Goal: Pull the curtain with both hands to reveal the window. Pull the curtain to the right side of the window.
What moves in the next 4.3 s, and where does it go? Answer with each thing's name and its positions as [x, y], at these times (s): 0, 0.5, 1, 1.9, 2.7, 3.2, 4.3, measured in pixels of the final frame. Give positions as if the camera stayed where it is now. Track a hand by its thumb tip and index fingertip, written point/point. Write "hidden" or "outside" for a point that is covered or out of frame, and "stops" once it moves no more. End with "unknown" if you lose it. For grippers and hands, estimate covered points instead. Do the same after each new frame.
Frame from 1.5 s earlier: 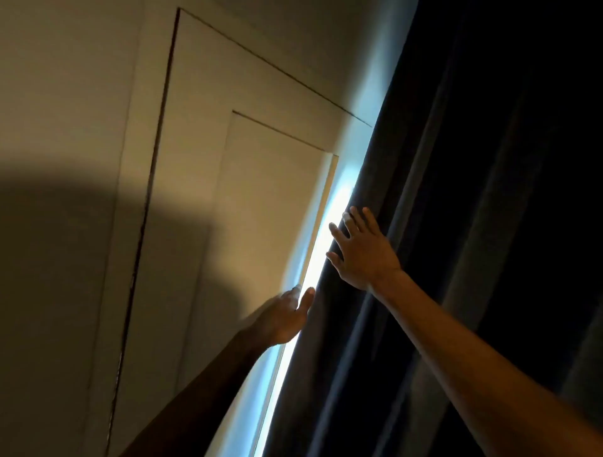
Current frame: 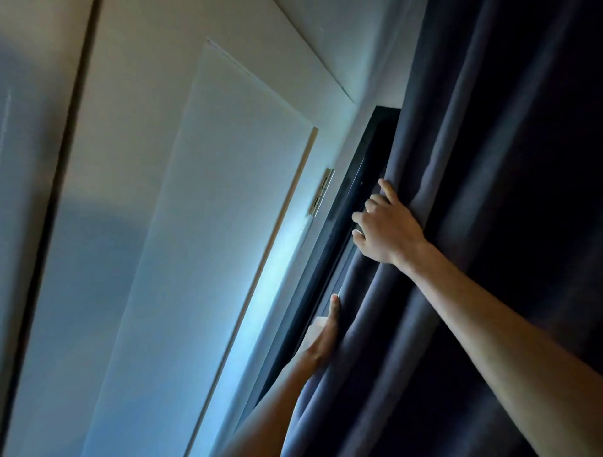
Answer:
dark grey curtain: [462, 226] [510, 245] [573, 278] outside outside hidden hidden
right hand: [354, 231]/[363, 223] [376, 234]/[392, 239] [418, 253]/[440, 261] [544, 303]/[568, 309] outside outside unknown

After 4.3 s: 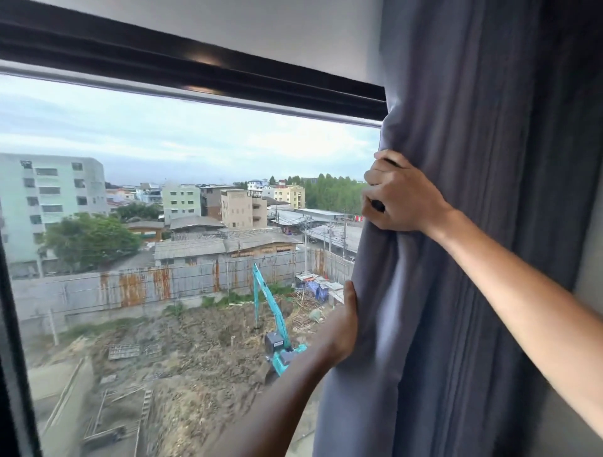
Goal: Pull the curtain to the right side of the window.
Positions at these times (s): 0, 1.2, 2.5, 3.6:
dark grey curtain: [457, 264] [505, 247] [508, 228] [521, 204]
left hand: [352, 283]/[354, 294] [429, 254]/[434, 293] [447, 239]/[439, 267] [447, 291]/[438, 301]
right hand: [366, 188]/[381, 200] [447, 175]/[452, 188] [464, 173]/[473, 182] [456, 201]/[466, 209]

